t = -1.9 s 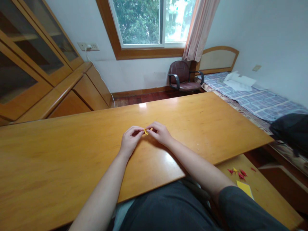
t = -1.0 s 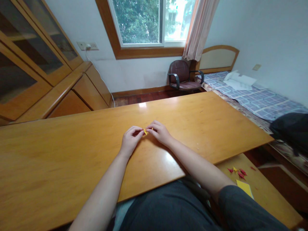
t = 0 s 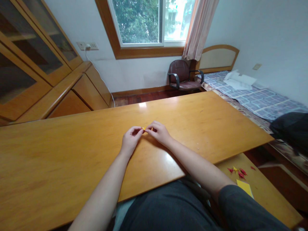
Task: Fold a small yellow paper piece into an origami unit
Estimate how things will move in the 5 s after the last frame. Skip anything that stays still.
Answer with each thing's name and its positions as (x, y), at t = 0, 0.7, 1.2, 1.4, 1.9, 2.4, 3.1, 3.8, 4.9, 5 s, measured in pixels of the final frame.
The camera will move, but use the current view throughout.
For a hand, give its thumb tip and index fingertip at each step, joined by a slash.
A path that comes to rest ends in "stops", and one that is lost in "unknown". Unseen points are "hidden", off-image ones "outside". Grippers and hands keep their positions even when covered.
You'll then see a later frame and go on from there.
right hand: (146, 131)/(146, 131) (146, 132)/(146, 132) (147, 131)/(146, 132) (146, 130)/(147, 131) (146, 130)/(148, 131) (146, 129)/(148, 130) (146, 128)/(147, 129) (146, 130)/(146, 129) (148, 128)/(150, 125) (148, 127)/(150, 125)

